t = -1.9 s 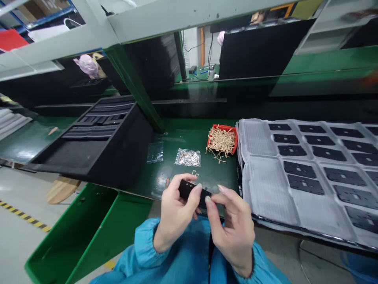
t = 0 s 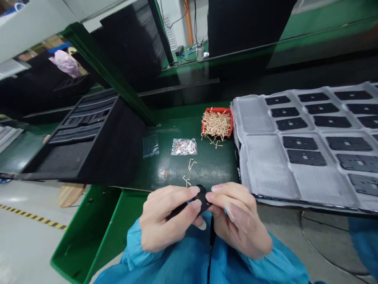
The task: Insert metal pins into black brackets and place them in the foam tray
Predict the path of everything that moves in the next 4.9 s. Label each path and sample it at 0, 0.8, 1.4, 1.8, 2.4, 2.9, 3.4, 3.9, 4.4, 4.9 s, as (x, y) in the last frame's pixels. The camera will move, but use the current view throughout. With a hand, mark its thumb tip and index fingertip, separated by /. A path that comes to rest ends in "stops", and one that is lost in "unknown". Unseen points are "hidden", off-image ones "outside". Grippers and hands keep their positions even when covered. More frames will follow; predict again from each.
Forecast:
black rectangular bracket: (192, 203) (199, 200) (195, 203) (203, 201) (199, 202) (201, 199) (203, 201) (202, 204) (205, 204) (208, 193)
left hand: (201, 200)/(204, 201) (205, 207)/(207, 205) (202, 202)/(213, 209) (205, 203)/(210, 204) (198, 204)/(207, 207) (199, 202)/(210, 204) (204, 202)/(215, 207) (205, 204)/(211, 206) (212, 206)/(217, 208) (208, 204)/(214, 198)
right hand: (213, 210)/(217, 206) (208, 217)/(206, 220) (224, 201)/(214, 200) (221, 211)/(220, 209) (226, 208)/(239, 210) (217, 203)/(217, 220) (214, 206)/(217, 212) (221, 197)/(216, 202) (221, 205)/(215, 213) (220, 195)/(222, 186)

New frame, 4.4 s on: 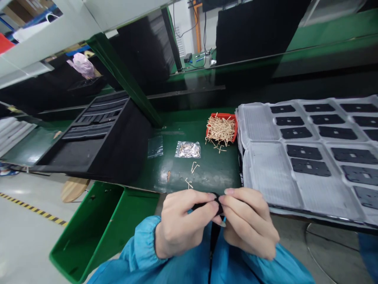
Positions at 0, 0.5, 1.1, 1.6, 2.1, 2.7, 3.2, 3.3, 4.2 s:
black rectangular bracket: (207, 206) (211, 196) (211, 201) (212, 181) (189, 108) hidden hidden hidden hidden
thin bent metal pin: (188, 185) (188, 185) (188, 185) (188, 185) (188, 185) (186, 187) (183, 180) (179, 181) (182, 178)
left hand: (215, 208)/(219, 210) (211, 206)/(217, 200) (216, 211)/(220, 201) (195, 167)/(203, 172) (199, 115)/(197, 111) (188, 184)/(189, 182) (186, 173)/(186, 178) (183, 168)/(183, 174) (187, 175)/(187, 169)
right hand: (223, 208)/(217, 215) (222, 199)/(225, 190) (225, 202)/(221, 205) (219, 181)/(214, 182) (203, 182)/(203, 188) (204, 185)/(204, 189) (198, 182)/(198, 186) (193, 181)/(190, 186) (193, 180)/(192, 183)

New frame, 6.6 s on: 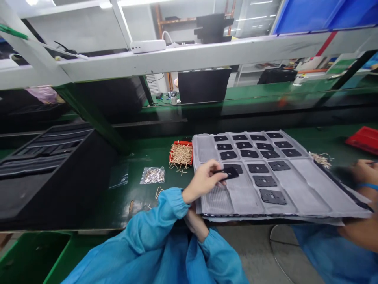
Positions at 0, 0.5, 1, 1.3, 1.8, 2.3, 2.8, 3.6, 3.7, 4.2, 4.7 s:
black rectangular bracket: (227, 174) (161, 189) (163, 208) (165, 213) (166, 210) (166, 211) (165, 214) (164, 219) (164, 219) (163, 218) (161, 216)
left hand: (225, 172)/(220, 172) (161, 188)/(162, 187) (162, 210)/(168, 207) (163, 212)/(171, 209) (163, 206)/(171, 211) (163, 203)/(164, 215) (160, 200)/(161, 214) (157, 200)/(157, 218) (157, 199)/(155, 221) (153, 200)/(155, 217) (161, 207)/(159, 214)
right hand: (176, 197)/(178, 190) (171, 205)/(171, 198) (168, 202)/(170, 189) (170, 205)/(170, 193) (170, 205)/(167, 194) (170, 205)/(168, 193) (179, 198)/(181, 188) (172, 214)/(171, 198) stops

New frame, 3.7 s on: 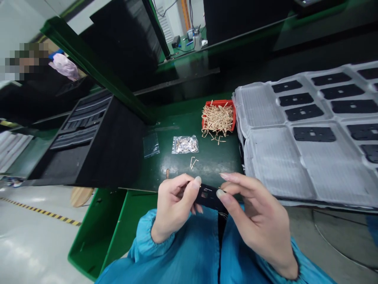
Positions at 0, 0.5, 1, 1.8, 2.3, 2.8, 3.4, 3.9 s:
black rectangular bracket: (210, 198) (210, 198) (208, 196) (222, 210) (230, 246) (233, 235) (227, 240) (221, 202)
left hand: (201, 177)/(200, 200) (195, 179)/(200, 197) (208, 188)/(204, 193) (227, 225)/(229, 219) (242, 249)/(266, 260) (251, 263)/(244, 240) (243, 272)/(259, 260) (204, 195)/(210, 199)
right hand: (223, 195)/(223, 177) (222, 195)/(223, 179) (224, 195)/(225, 179) (236, 208)/(233, 223) (258, 245)/(252, 247) (247, 237)/(239, 247) (252, 241)/(247, 244) (245, 198)/(234, 206)

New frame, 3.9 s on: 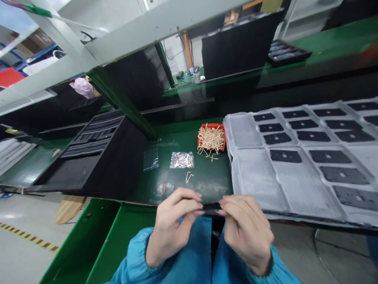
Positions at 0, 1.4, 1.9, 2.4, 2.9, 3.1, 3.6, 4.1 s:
thin bent metal pin: hidden (178, 189) (184, 192) (185, 193) (179, 188) (176, 187) (188, 174) (187, 181)
left hand: (195, 203)/(200, 206) (178, 187)/(182, 192) (181, 191)/(190, 193) (181, 194)/(190, 194) (191, 189)/(191, 194) (168, 173)/(179, 176) (162, 181)/(175, 158) (175, 176)/(184, 170)
right hand: (227, 205)/(218, 211) (191, 196)/(195, 201) (189, 193)/(188, 199) (189, 194)/(190, 200) (191, 192)/(191, 194) (187, 195)/(186, 197) (189, 171)/(186, 178) (189, 181)/(193, 189)

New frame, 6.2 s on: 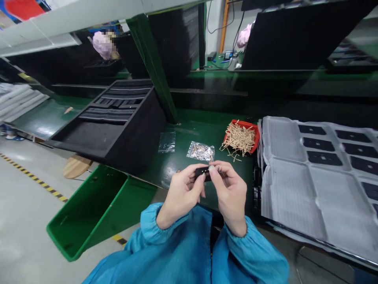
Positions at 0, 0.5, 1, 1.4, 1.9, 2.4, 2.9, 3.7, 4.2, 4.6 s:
black rectangular bracket: (206, 174) (210, 176) (216, 183) (216, 183) (212, 183) (210, 181) (206, 188) (217, 198) (223, 195) (223, 198)
left hand: (207, 175)/(209, 167) (212, 178)/(216, 171) (213, 176)/(219, 176) (213, 176)/(218, 178) (207, 176)/(210, 179) (202, 169)/(204, 178) (219, 179)/(206, 183) (222, 204)/(226, 205) (224, 202)/(236, 204) (228, 213)/(237, 207)
right hand: (211, 169)/(211, 173) (218, 174)/(218, 178) (223, 182)/(223, 185) (223, 181)/(224, 183) (221, 182)/(220, 185) (223, 187)/(230, 173) (223, 196)/(229, 190) (226, 193)/(229, 202) (238, 194)/(236, 205) (239, 203)/(236, 205)

